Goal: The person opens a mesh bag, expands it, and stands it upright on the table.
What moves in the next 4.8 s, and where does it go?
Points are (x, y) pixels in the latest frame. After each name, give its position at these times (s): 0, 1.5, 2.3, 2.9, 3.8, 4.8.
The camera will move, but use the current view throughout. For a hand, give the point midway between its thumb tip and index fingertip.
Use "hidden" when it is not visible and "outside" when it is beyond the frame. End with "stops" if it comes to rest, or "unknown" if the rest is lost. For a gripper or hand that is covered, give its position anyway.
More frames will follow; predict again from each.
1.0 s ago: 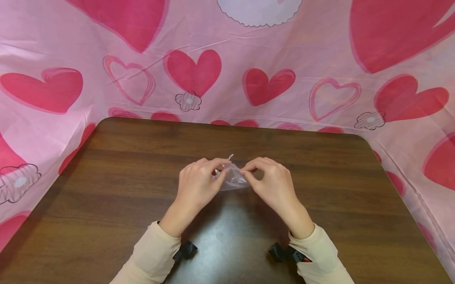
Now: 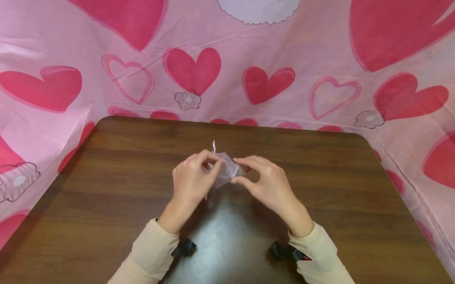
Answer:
sheer white mesh drawstring bag: (226, 169) (230, 179) (237, 180) (231, 178) (232, 176) (237, 177)
left hand: (219, 161) (228, 166) (235, 170) (227, 166) (227, 164) (233, 170)
right hand: (233, 172) (236, 171) (244, 171) (239, 170) (238, 168) (243, 170)

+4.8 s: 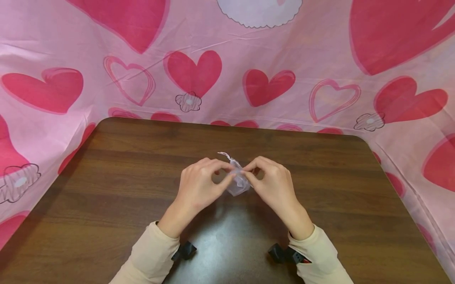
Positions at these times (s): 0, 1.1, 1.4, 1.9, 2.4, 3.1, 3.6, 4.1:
left hand: (233, 173) (226, 170) (228, 171) (230, 173) (225, 170) (228, 175) (223, 172) (230, 172)

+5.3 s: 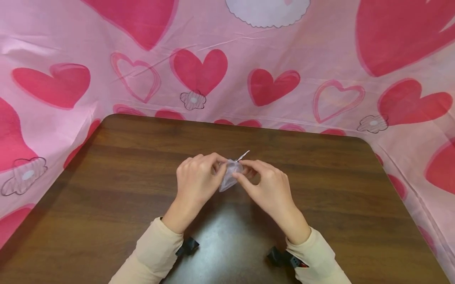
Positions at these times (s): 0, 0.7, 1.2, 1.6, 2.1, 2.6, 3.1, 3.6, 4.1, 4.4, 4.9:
sheer white mesh drawstring bag: (230, 174) (235, 163) (237, 165) (236, 166) (235, 163) (240, 164) (230, 174) (229, 167) (233, 166) (232, 163) (237, 163)
right hand: (236, 171) (248, 168) (248, 172) (239, 174) (248, 167) (251, 164) (239, 174) (238, 173) (240, 170) (245, 168) (249, 164)

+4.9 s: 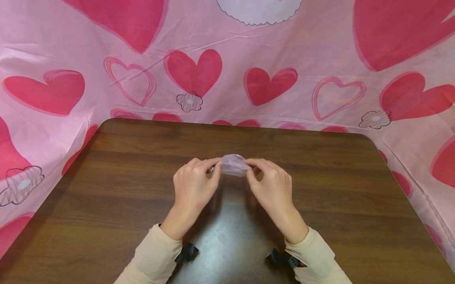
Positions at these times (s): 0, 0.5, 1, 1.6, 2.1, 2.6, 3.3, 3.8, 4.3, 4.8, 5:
sheer white mesh drawstring bag: (234, 165) (232, 161) (231, 162) (236, 168) (229, 163) (234, 165) (235, 169) (233, 181) (238, 166) stops
left hand: (220, 162) (222, 160) (221, 161) (225, 168) (218, 157) (220, 160) (222, 167) (222, 175) (225, 178) (223, 174) (221, 170)
right hand: (247, 166) (240, 170) (245, 167) (251, 162) (236, 176) (248, 169) (247, 169) (246, 180) (247, 179) (248, 175) (248, 173)

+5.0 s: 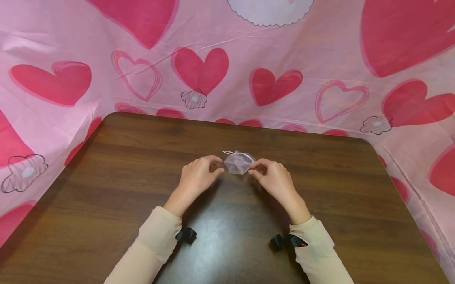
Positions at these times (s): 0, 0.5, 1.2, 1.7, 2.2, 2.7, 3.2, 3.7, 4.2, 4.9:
sheer white mesh drawstring bag: (238, 163) (238, 162) (236, 162) (237, 161) (238, 163) (240, 170) (241, 174) (241, 169) (231, 166) (237, 159)
left hand: (223, 167) (229, 164) (232, 159) (227, 159) (228, 159) (232, 164) (233, 174) (229, 169) (227, 159) (226, 152)
right hand: (250, 172) (239, 168) (245, 164) (250, 164) (252, 162) (248, 165) (245, 164) (250, 163) (248, 162) (252, 163)

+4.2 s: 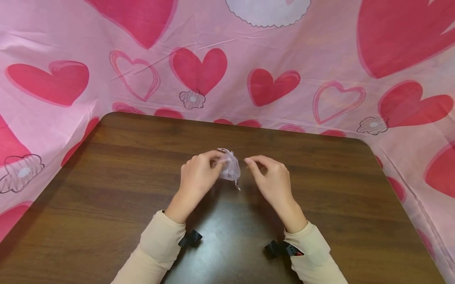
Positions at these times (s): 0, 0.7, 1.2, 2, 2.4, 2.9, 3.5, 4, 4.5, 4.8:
sheer white mesh drawstring bag: (229, 166) (235, 159) (239, 173) (236, 186) (236, 187) (236, 190) stops
left hand: (225, 159) (224, 152) (220, 155) (234, 170) (236, 171) (241, 178) (236, 182) (227, 183) (235, 180) (234, 184)
right hand: (246, 162) (250, 163) (254, 168) (247, 176) (245, 175) (243, 177) (242, 181) (247, 184) (242, 181) (239, 181)

